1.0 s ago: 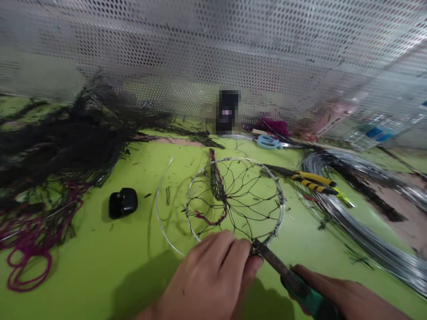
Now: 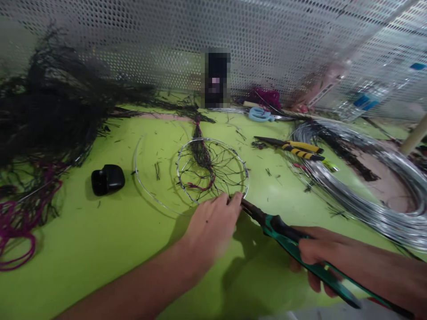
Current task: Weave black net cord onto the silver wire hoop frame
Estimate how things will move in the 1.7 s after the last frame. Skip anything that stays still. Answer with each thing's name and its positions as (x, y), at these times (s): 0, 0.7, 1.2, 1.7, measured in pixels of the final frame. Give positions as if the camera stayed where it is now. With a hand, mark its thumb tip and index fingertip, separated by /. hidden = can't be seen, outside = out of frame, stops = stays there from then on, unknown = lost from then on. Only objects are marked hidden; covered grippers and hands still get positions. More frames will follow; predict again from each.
silver wire hoop frame with black net: (212, 175) (211, 174) (224, 159) (229, 146)
green-handled pliers: (280, 231) (279, 232) (319, 232) (303, 203)
left hand: (230, 209)/(238, 194) (227, 208)/(231, 203) (241, 190)/(244, 186) (245, 169)/(242, 173)
right hand: (294, 251)/(293, 265) (284, 264)/(283, 260) (349, 268)/(324, 269) (294, 216)/(283, 187)

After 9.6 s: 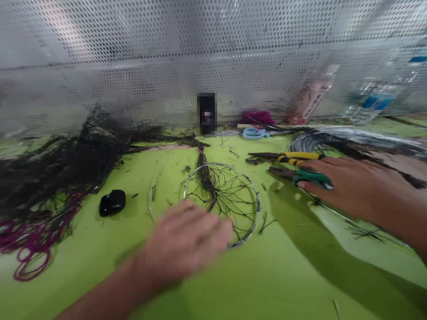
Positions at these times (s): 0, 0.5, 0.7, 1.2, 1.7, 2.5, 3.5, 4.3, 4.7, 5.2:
green-handled pliers: (302, 178) (298, 178) (300, 176) (297, 178) (294, 177) (296, 174) (297, 174) (316, 168) (329, 169) (313, 184)
thin silver wire piece: hidden hidden hidden hidden hidden hidden hidden (229, 143) (241, 160) (251, 149)
left hand: (216, 218)/(224, 221) (131, 162)/(126, 156) unknown
right hand: (304, 180)/(302, 168) (287, 182)/(282, 174) (299, 180)/(299, 164) (302, 183)/(299, 172) (300, 182)/(299, 174) (298, 181)/(300, 173) (300, 183)/(305, 171) (299, 177)/(282, 175) (308, 189)/(293, 168) (297, 201)/(276, 184)

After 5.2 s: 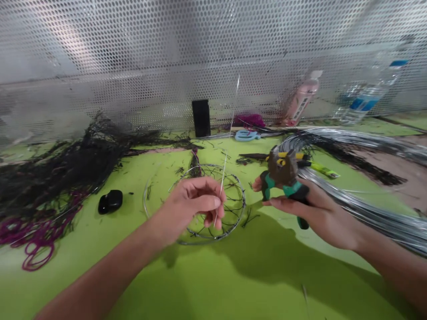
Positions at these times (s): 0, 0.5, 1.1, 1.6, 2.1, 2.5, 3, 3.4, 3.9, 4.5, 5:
green-handled pliers: (284, 180) (275, 196) (267, 197) (262, 200) (263, 200) (259, 197) (260, 198) (253, 198) (247, 191) (292, 164) (284, 177)
thin silver wire piece: (227, 151) (244, 177) (237, 163) (257, 163) (259, 166) (258, 164) (259, 165) (233, 200) (229, 193) hidden hidden
left hand: (223, 200)/(223, 203) (228, 227)/(248, 199) (231, 207)/(242, 195) (237, 218)/(245, 204) (233, 218)/(244, 202) (229, 219)/(241, 199) (226, 223)/(242, 201) (229, 207)/(234, 202) (228, 198)/(231, 197) (221, 190)/(223, 190) (243, 215)/(243, 218)
right hand: (268, 196)/(256, 182) (261, 204)/(250, 187) (259, 210)/(250, 186) (253, 215)/(243, 192) (247, 212)/(249, 210) (245, 210)/(255, 213) (247, 210)/(254, 213) (242, 213)/(247, 213) (240, 205)/(245, 208) (282, 173)/(279, 162) (278, 193)/(275, 191)

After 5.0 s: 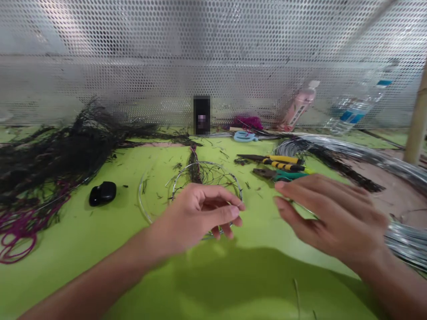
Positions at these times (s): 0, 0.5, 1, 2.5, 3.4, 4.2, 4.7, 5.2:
silver wire hoop frame with black net: (206, 197) (206, 197) (206, 197) (206, 197) (206, 197) (206, 197) (222, 201) (214, 193)
thin silver wire piece: hidden (276, 192) (281, 183) (251, 208) (233, 205) (221, 218) (233, 223) (236, 204)
left hand: (243, 213)/(243, 216) (262, 238)/(268, 241) (260, 217)/(253, 220) (254, 212)/(253, 223) (226, 183)/(226, 197) (175, 235)/(187, 224) (199, 234)/(211, 236) (216, 232)/(218, 234)
right hand: (277, 193)/(275, 191) (268, 205)/(262, 215) (266, 199)/(276, 195) (260, 201)/(257, 203) (242, 207)/(229, 205) (224, 242)/(206, 219) (236, 239)/(220, 216) (242, 219)/(220, 206)

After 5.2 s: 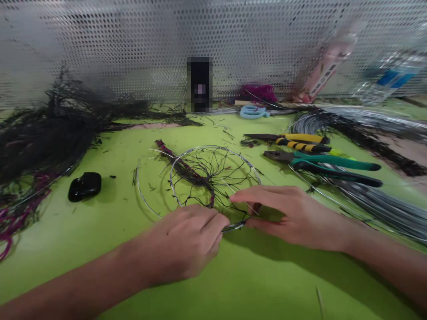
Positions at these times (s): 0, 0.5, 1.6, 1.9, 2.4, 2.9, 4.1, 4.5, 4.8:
silver wire hoop frame with black net: (216, 188) (206, 189) (181, 170) (183, 176) (181, 175) (186, 179) (186, 185) stops
thin silver wire piece: (244, 199) (260, 204) (229, 217) (222, 220) (213, 208) (216, 208) (222, 224) (223, 227) (219, 224)
left hand: (219, 232)/(221, 232) (219, 233)/(222, 242) (203, 211)/(204, 210) (212, 215)/(214, 217) (215, 219)/(218, 227) (211, 217)/(220, 224) (219, 226)/(222, 219) (222, 230)/(222, 215) (212, 227)/(214, 217)
right hand: (251, 217)/(223, 203) (260, 217)/(234, 196) unknown

